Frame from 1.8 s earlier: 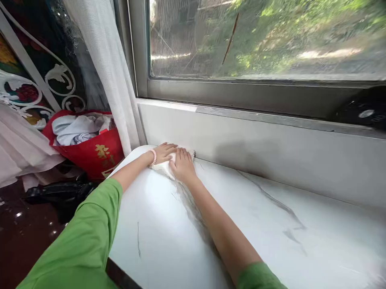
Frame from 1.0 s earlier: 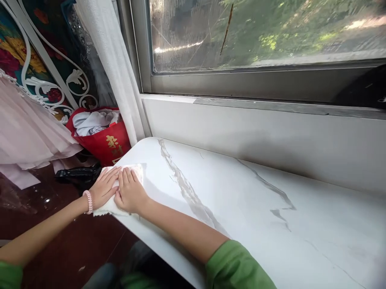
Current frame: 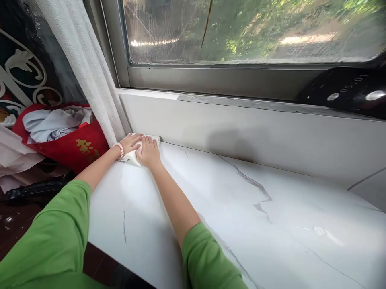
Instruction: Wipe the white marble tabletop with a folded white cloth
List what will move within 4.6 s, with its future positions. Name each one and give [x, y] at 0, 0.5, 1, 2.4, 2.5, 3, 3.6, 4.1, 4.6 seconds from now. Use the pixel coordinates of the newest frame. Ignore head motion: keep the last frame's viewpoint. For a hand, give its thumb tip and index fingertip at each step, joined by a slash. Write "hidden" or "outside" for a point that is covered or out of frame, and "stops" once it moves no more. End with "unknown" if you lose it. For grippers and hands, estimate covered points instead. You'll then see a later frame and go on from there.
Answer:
folded white cloth: [139, 150] [128, 174] [109, 213] [168, 217] [172, 246] [211, 197] [231, 169] [277, 281] [279, 240]
left hand: [140, 144]/[144, 140] [129, 168]/[132, 157] [106, 207]/[117, 189] [167, 210]/[174, 191] [174, 238]/[185, 211] [214, 192]/[217, 176] [232, 162]/[234, 155] [292, 284]/[291, 246] [298, 241]/[295, 215]
right hand: [139, 149]/[144, 137] [129, 174]/[132, 158] [107, 204]/[108, 184] [170, 210]/[167, 190] [175, 235]/[172, 207] [220, 189]/[208, 175] [238, 163]/[229, 153] [297, 279]/[279, 239] [304, 239]/[283, 210]

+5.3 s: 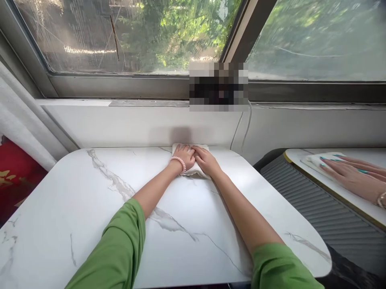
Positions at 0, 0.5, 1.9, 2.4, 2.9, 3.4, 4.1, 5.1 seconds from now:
folded white cloth: [192, 161] [217, 208] [229, 163] [228, 159] [257, 195] [275, 231] [243, 197] [205, 162]
left hand: [193, 156]/[194, 151] [225, 207]/[220, 188] [235, 158]/[233, 151] [232, 155]/[231, 148] [267, 192]/[258, 176] [293, 229]/[286, 205] [250, 193]/[250, 179] [210, 159]/[209, 151]
right hand: [196, 156]/[189, 148] [224, 204]/[214, 186] [237, 158]/[225, 149] [236, 156]/[225, 147] [266, 188]/[251, 173] [289, 222]/[276, 198] [250, 190]/[242, 173] [213, 158]/[207, 150]

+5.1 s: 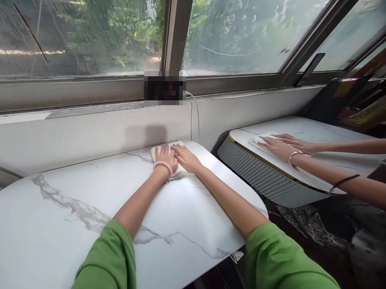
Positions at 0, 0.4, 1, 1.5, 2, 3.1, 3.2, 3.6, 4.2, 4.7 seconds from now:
folded white cloth: [171, 160] [191, 201] [183, 224] [151, 168] [148, 162] [134, 221] [128, 204] [113, 170] [116, 180] [116, 224]
left hand: [174, 157]/[173, 148] [198, 198]/[193, 179] [190, 220]/[186, 195] [150, 165]/[151, 155] [147, 159]/[148, 151] [137, 213]/[140, 192] [128, 196]/[130, 180] [112, 164]/[116, 156] [115, 176]/[118, 166] [117, 214]/[125, 196]
right hand: [177, 155]/[170, 148] [198, 194]/[188, 179] [191, 215]/[179, 195] [154, 163]/[149, 155] [151, 158]/[146, 150] [139, 211]/[132, 192] [131, 194]/[125, 180] [116, 165]/[112, 156] [120, 175]/[115, 165] [121, 216]/[119, 195]

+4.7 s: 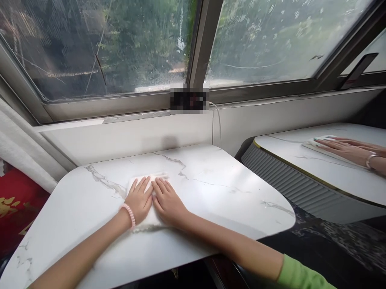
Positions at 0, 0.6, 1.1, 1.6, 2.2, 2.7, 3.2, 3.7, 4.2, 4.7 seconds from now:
folded white cloth: [150, 202] [130, 211] [119, 170] [116, 196] [61, 248] [84, 182] [81, 191] [58, 262] [94, 195] [112, 180]
left hand: [150, 195]/[155, 183] [128, 202]/[136, 189] [117, 167]/[122, 160] [114, 191]/[119, 180] [59, 244]/[71, 218] [84, 178]/[90, 170] [80, 190]/[86, 179] [53, 260]/[63, 229] [92, 192]/[96, 181] [110, 177]/[114, 169]
right hand: [154, 196]/[152, 182] [132, 204]/[129, 190] [120, 167]/[118, 159] [117, 191]/[115, 178] [57, 247]/[59, 221] [83, 178]/[85, 168] [81, 187]/[80, 176] [53, 261]/[54, 235] [94, 191]/[89, 180] [112, 177]/[109, 168]

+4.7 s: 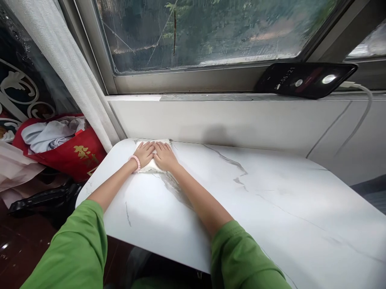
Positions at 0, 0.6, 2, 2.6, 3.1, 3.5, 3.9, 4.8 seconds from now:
folded white cloth: [153, 156] [159, 200] [186, 159] [215, 236] [219, 207] [218, 161] [220, 159] [279, 257]
left hand: [153, 153]/[157, 146] [158, 195]/[165, 179] [186, 155]/[189, 148] [226, 235]/[231, 210] [223, 202]/[229, 186] [223, 159]/[225, 150] [224, 156]/[226, 147] [305, 268]/[293, 229]
right hand: [155, 153]/[153, 144] [162, 198]/[158, 178] [191, 157]/[186, 145] [225, 237]/[217, 204] [225, 195]/[222, 176] [223, 155]/[220, 146] [225, 153]/[220, 144] [295, 250]/[283, 216]

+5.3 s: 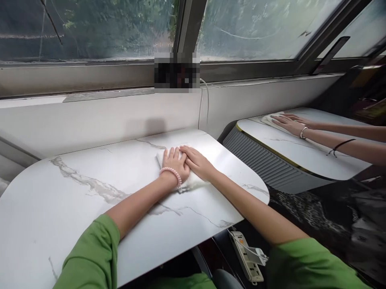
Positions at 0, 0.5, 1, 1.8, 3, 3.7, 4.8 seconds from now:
folded white cloth: [182, 169] [173, 144] [188, 157] [238, 186] [193, 137] [227, 181] [164, 145]
left hand: [187, 163]/[184, 151] [176, 138]/[175, 135] [192, 152]/[188, 142] [246, 178]/[241, 165] [196, 133]/[195, 127] [237, 178]/[232, 164] [165, 140]/[166, 135]
right hand: [185, 158]/[177, 150] [176, 136]/[170, 131] [191, 147]/[184, 141] [243, 175]/[232, 161] [199, 133]/[190, 127] [237, 175]/[227, 160] [168, 139]/[162, 133]

